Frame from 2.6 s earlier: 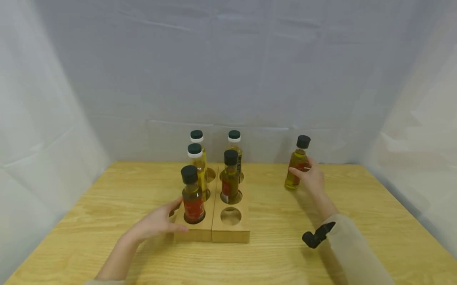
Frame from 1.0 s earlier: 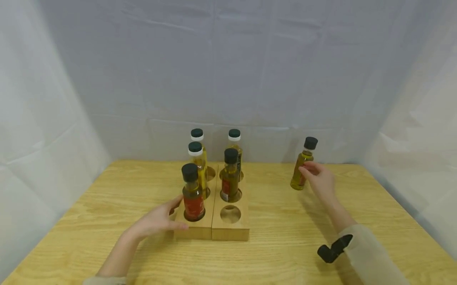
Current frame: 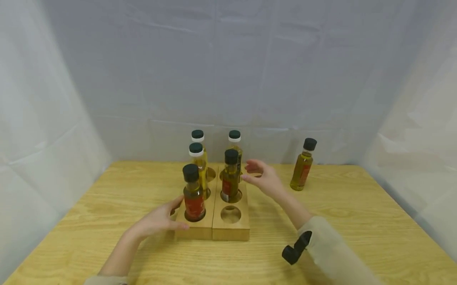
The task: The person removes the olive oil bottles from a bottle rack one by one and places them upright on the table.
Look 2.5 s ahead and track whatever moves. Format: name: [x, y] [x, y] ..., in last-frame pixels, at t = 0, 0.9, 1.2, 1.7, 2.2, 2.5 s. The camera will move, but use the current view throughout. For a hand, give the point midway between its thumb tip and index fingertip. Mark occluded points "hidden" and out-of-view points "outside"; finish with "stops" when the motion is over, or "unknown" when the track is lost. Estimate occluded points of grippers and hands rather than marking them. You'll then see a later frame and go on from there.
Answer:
red-label olive oil bottle with black cap: [230, 177] [231, 178] [231, 178] [233, 176] [240, 169] [249, 166]
right hand: [237, 168] [222, 178] [222, 178] [223, 175] [231, 164] [241, 161]

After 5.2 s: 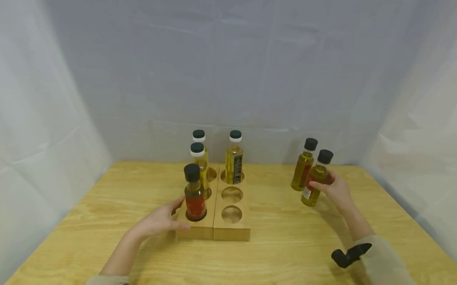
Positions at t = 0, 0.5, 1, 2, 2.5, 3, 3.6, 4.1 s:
right hand: [307, 174] [309, 175] [316, 179] [296, 175] [272, 164] [250, 160] [233, 155] [229, 156]

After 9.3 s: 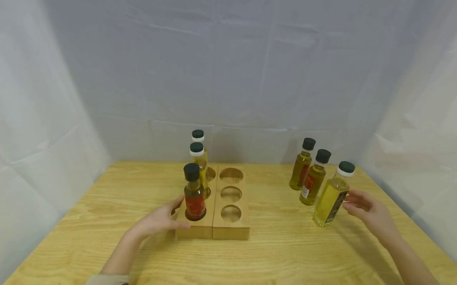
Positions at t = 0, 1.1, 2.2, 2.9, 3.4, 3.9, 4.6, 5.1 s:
red-label olive oil bottle with black cap: [194, 194] [194, 194] [194, 194] [194, 194] [194, 194] [197, 192] [220, 169] [247, 157]
right hand: [336, 196] [269, 186] [216, 181] [193, 192] [187, 197] [189, 192] [213, 167] [240, 154]

